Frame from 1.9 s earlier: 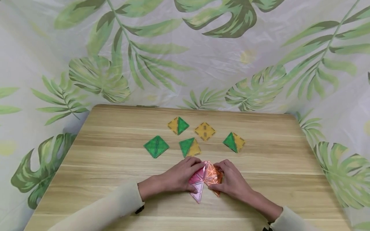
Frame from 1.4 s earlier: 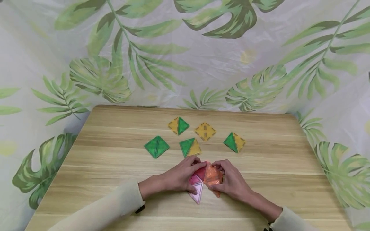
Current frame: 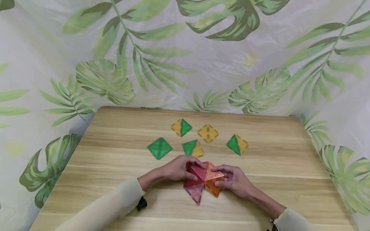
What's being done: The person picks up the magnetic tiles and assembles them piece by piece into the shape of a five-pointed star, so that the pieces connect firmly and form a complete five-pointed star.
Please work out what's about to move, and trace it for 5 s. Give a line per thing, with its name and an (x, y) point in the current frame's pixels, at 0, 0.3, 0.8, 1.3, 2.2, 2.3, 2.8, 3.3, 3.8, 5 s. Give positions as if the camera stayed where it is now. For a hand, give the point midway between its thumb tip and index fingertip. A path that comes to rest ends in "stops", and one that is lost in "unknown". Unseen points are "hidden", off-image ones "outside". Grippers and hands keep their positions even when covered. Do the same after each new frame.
left hand: (194, 173) (194, 172) (197, 166) (198, 166) (198, 164) (198, 164) (196, 162) (194, 168) (190, 173) (181, 157)
right hand: (206, 176) (207, 175) (208, 174) (208, 173) (203, 172) (203, 173) (203, 175) (203, 179) (204, 179) (200, 156)

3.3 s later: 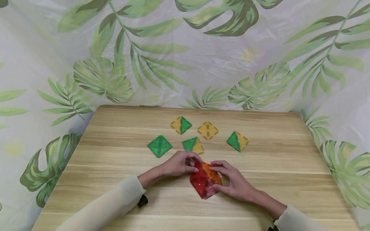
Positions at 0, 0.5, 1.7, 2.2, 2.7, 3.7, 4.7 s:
green and yellow magnetic tile pair: (193, 146) (193, 146) (193, 146) (193, 148) (192, 149) (192, 149) (192, 157)
left hand: (194, 166) (190, 171) (180, 155) (182, 147) (182, 146) (181, 144) (178, 158)
right hand: (203, 177) (204, 176) (200, 154) (196, 149) (194, 149) (193, 149) (191, 151)

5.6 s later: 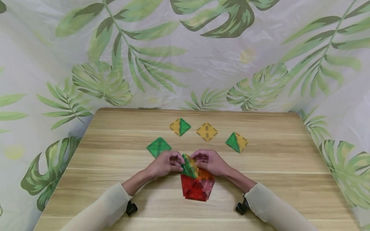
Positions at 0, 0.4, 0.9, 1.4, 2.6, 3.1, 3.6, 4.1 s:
red, orange and pink magnetic tile assembly: (198, 184) (198, 184) (198, 183) (200, 174) stops
left hand: (177, 167) (176, 160) (184, 162) (177, 164) (143, 146) (146, 147) (148, 145) (151, 145)
right hand: (186, 160) (189, 163) (193, 177) (198, 166) (171, 144) (165, 146) stops

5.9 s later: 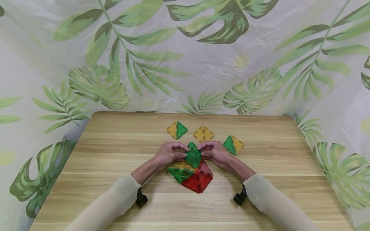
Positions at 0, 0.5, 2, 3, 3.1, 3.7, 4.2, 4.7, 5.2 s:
red, orange and pink magnetic tile assembly: (197, 178) (197, 178) (199, 167) (188, 162) stops
green and yellow magnetic tile pair: (182, 172) (182, 172) (185, 176) (195, 180) stops
green magnetic tile pair: (193, 155) (192, 157) (185, 159) (177, 177) stops
left hand: (181, 153) (181, 155) (178, 157) (168, 176) (168, 177) (161, 143) (161, 129) stops
right hand: (193, 151) (192, 153) (197, 165) (187, 159) (187, 159) (183, 142) (180, 130) stops

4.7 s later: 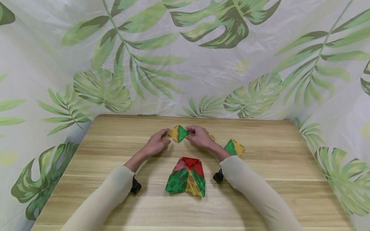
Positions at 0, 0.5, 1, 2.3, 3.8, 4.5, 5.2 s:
green and yellow magnetic tile pair: (178, 134) (178, 134) (178, 135) (174, 151) (175, 164) stops
left hand: (163, 134) (164, 133) (165, 131) (162, 149) (162, 160) (163, 137) (183, 133)
right hand: (179, 132) (179, 132) (178, 132) (174, 145) (169, 156) (187, 145) (212, 135)

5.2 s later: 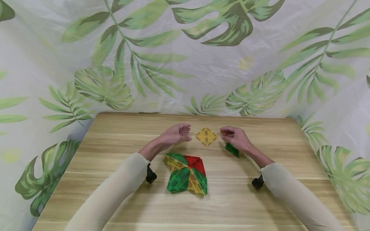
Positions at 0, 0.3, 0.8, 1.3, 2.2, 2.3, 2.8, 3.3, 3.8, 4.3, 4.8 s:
yellow magnetic tile pair: (206, 137) (206, 137) (206, 137) (205, 137) (202, 141) (202, 141) (202, 141) (203, 141) (204, 141) (202, 143) (195, 148)
left hand: (184, 132) (187, 134) (191, 136) (192, 136) (189, 135) (189, 136) (190, 135) (191, 137) (193, 138) (189, 139) (184, 142)
right hand: (214, 134) (212, 135) (209, 136) (207, 136) (204, 137) (204, 137) (203, 137) (203, 138) (202, 139) (200, 139) (194, 144)

